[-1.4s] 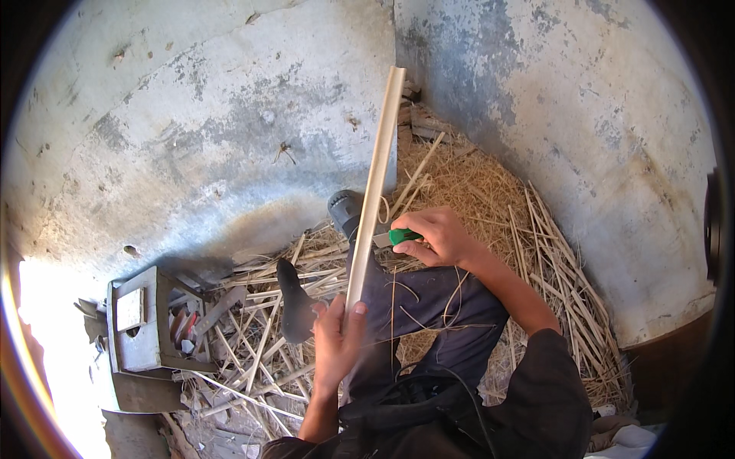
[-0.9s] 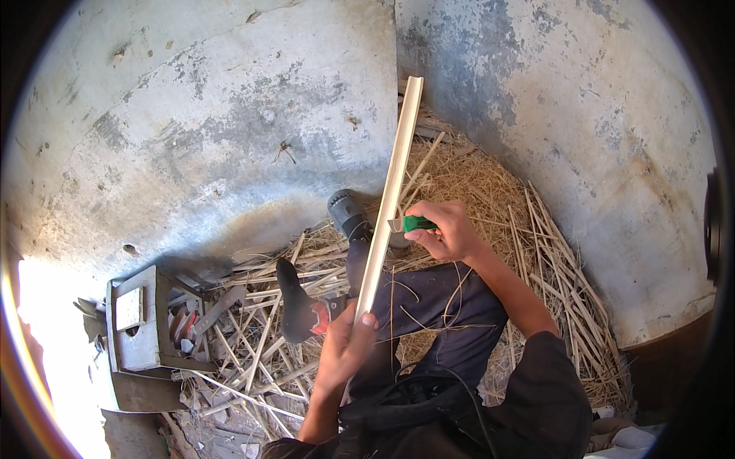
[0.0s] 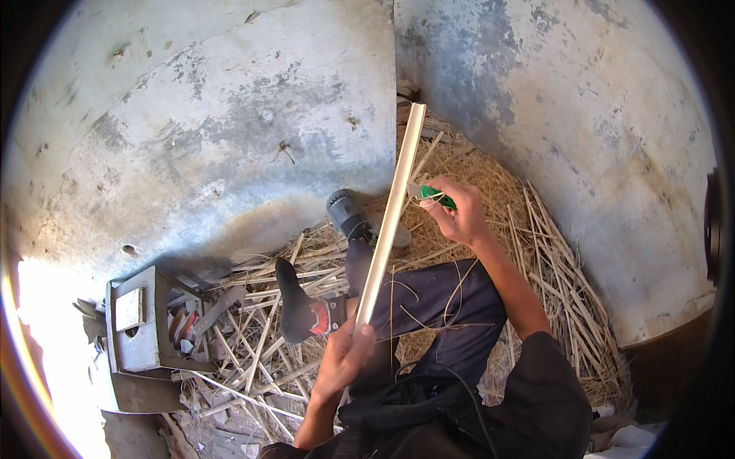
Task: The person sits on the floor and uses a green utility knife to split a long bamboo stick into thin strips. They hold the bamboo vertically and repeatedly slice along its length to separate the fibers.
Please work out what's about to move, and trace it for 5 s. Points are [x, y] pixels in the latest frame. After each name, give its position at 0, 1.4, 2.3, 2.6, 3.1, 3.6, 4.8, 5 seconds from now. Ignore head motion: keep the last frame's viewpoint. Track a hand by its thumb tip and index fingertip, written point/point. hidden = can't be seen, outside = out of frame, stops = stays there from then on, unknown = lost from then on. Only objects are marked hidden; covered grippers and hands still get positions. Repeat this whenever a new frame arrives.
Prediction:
long split bamboo stick: [393, 215] [417, 246] [399, 221] [412, 224] [391, 193] [371, 158] stops
green utility knife: [431, 193] [467, 148] [437, 174] [451, 168] [452, 159] [389, 256] stops
left hand: [369, 325]/[370, 337] [373, 350]/[375, 362] [366, 319]/[374, 325] [370, 325]/[373, 321] [351, 315]/[360, 313] [357, 286]/[366, 287] [354, 283]/[364, 303] [355, 285]/[364, 305]
right hand: [421, 201]/[424, 189] [453, 150]/[452, 149] [430, 176]/[411, 177] [434, 172]/[420, 179] [445, 165]/[430, 158] [386, 273]/[382, 247] stops

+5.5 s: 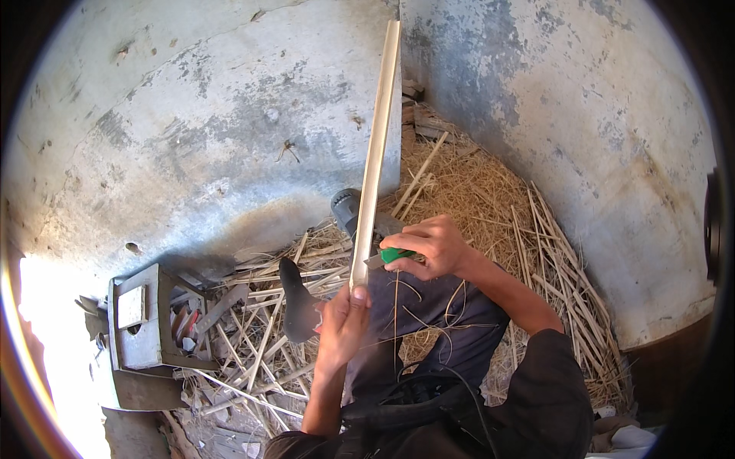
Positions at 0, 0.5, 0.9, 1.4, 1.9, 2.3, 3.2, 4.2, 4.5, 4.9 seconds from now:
long split bamboo stick: [373, 164] [369, 167] [372, 181] [375, 179] [380, 179] [375, 184] [392, 216] [400, 228] [394, 228] [402, 231]
green utility knife: [390, 255] [389, 251] [399, 224] [396, 233] [400, 228] [397, 228] [439, 163] [445, 176] [453, 173] [444, 178]
left hand: [359, 286]/[368, 305] [357, 288]/[365, 304] [361, 299]/[366, 308] [362, 289]/[369, 300] [366, 291]/[369, 309] [363, 295]/[367, 311] [367, 326]/[367, 346] [363, 338]/[362, 344] stops
right hand: [387, 268]/[386, 247] [387, 256]/[388, 236] [393, 234]/[396, 221] [390, 248]/[389, 228] [392, 240]/[395, 223] [390, 240]/[393, 225] [435, 163]/[436, 158] [435, 182]/[435, 176] [440, 181]/[443, 176] [434, 186]/[435, 178]

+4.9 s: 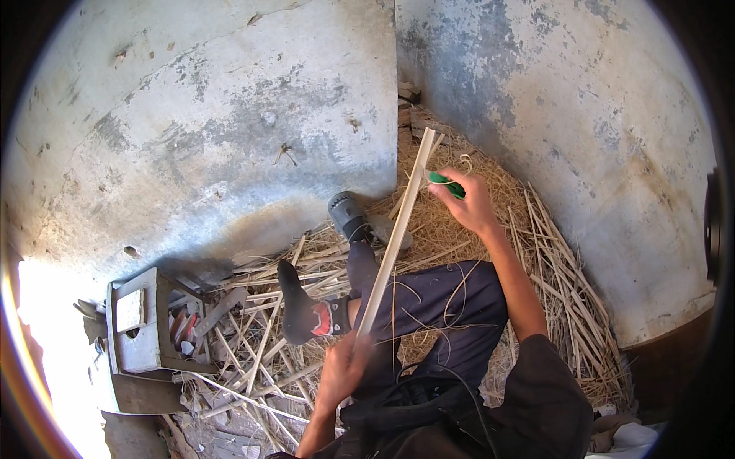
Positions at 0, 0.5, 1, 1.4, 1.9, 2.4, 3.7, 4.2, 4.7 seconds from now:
long split bamboo stick: [399, 233] [401, 235] [395, 247] [393, 248] [380, 268] [384, 217] [401, 185] [415, 186] [398, 155]
green utility knife: [440, 180] [442, 177] [443, 167] [444, 161] [473, 143] [428, 177] [443, 186] [444, 190] [407, 231]
left hand: [366, 341]/[365, 346] [370, 340]/[369, 352] [363, 346]/[364, 361] [362, 354]/[364, 361] [350, 361]/[353, 371] [345, 325]/[362, 321] [359, 309]/[372, 298] [360, 304]/[381, 303] [345, 286]/[364, 306]
right hand: [430, 188]/[432, 180] [434, 181]/[436, 177] [435, 173]/[438, 169] [436, 168]/[440, 163] [465, 144]/[469, 146] [417, 186]/[414, 166] [411, 200]/[424, 170] [413, 203]/[423, 175] [401, 247]/[404, 228]

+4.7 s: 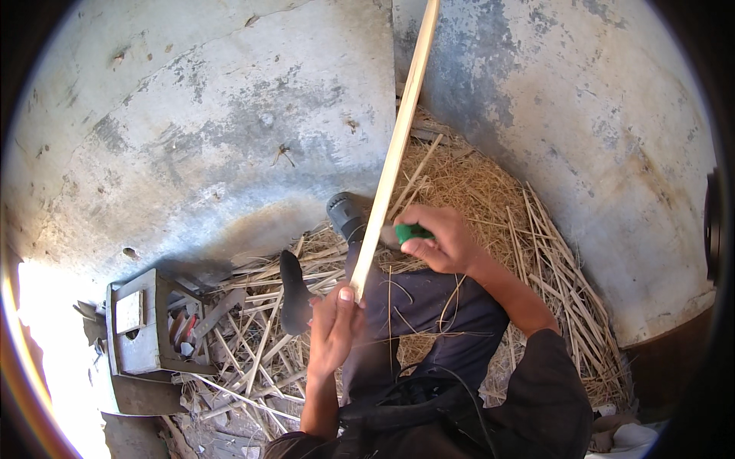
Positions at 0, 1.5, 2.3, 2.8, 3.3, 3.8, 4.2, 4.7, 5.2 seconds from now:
long split bamboo stick: [395, 155] [383, 156] [382, 171] [374, 157] [388, 158] [385, 157] [391, 161] [411, 188] [396, 199]
green utility knife: [404, 232] [387, 263] [428, 187] [386, 259] [388, 262] [389, 260] [407, 225] [438, 185] [422, 202]
left hand: [342, 287]/[361, 307] [345, 281]/[363, 302] [344, 295]/[359, 314] [348, 291]/[362, 306] [362, 288]/[369, 299] [360, 282]/[374, 296] [361, 290]/[371, 310] [369, 314]/[372, 336] [360, 323]/[363, 337]
right hand: [398, 247]/[401, 229] [379, 278]/[390, 256] [422, 188]/[423, 184] [382, 275]/[384, 253] [383, 281]/[386, 260] [384, 277]/[387, 259] [392, 246]/[400, 232] [422, 202]/[427, 197] [412, 217]/[415, 208]

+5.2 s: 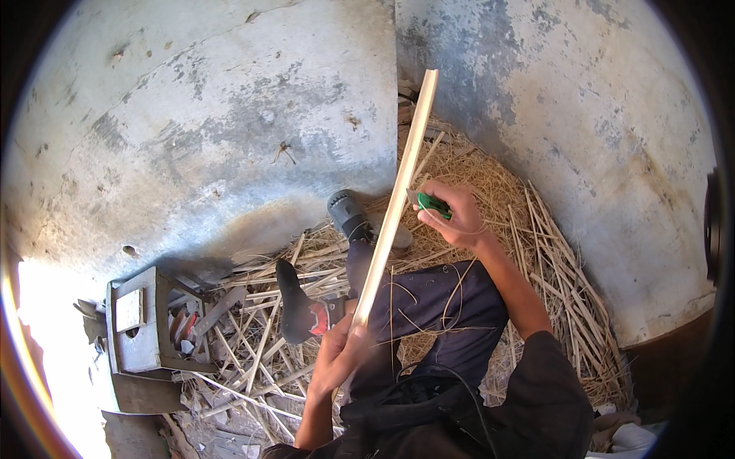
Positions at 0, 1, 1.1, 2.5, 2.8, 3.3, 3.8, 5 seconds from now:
long split bamboo stick: [400, 197] [394, 163] [394, 163] [415, 179] [418, 185] [412, 194] [411, 220] [359, 215]
green utility knife: [426, 201] [399, 245] [399, 245] [426, 215] [431, 208] [432, 205] [453, 175] [448, 184]
left hand: [362, 322]/[365, 337] [366, 290]/[368, 312] [366, 290]/[368, 312] [372, 306]/[378, 320] [374, 312]/[377, 328] [372, 319]/[375, 335] [369, 335]/[370, 352] [345, 328]/[346, 343]
right hand: [415, 216]/[419, 207] [389, 262]/[394, 242] [389, 262]/[394, 242] [410, 230]/[411, 212] [417, 223]/[421, 208] [421, 216]/[425, 206] [438, 181]/[442, 180] [438, 205]/[453, 187]

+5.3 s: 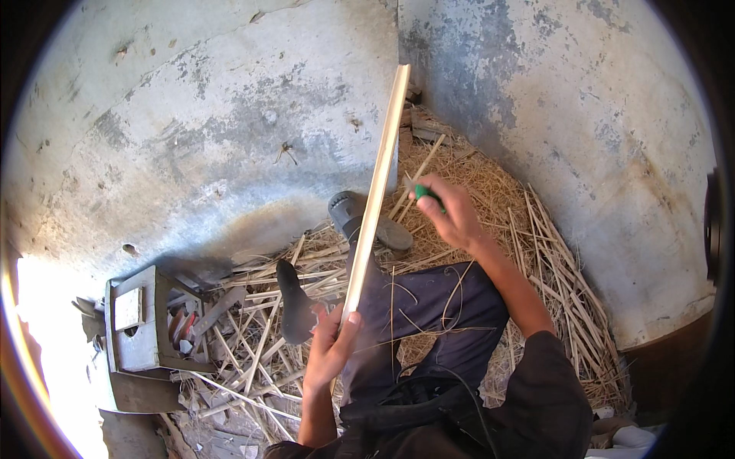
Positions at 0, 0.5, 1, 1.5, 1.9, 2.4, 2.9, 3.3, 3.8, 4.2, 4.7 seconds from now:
long split bamboo stick: [377, 192] [390, 163] [381, 158] [376, 170] [373, 167] [361, 167] [365, 167] [367, 172] [371, 175] [378, 190] [378, 176]
green utility knife: [423, 192] [393, 248] [384, 248] [391, 236] [397, 235] [379, 271] [381, 266] [383, 264] [385, 260] [409, 208] [399, 229]
left hand: [355, 314]/[360, 325] [364, 295]/[368, 296] [354, 283]/[370, 294] [373, 297]/[365, 280] [371, 294]/[363, 281] [376, 291]/[370, 284] [384, 305]/[376, 310] [384, 303]/[362, 318] [382, 310]/[356, 318] [382, 321]/[355, 327] [348, 302]/[354, 327]
right hand: [416, 203]/[414, 194] [386, 266]/[392, 243] [377, 264]/[388, 246] [382, 249]/[390, 232] [385, 250]/[394, 230] [373, 286]/[380, 262] [375, 282]/[383, 259] [375, 279]/[385, 257] [377, 274]/[388, 254] [393, 231]/[403, 221] [390, 243]/[396, 225]

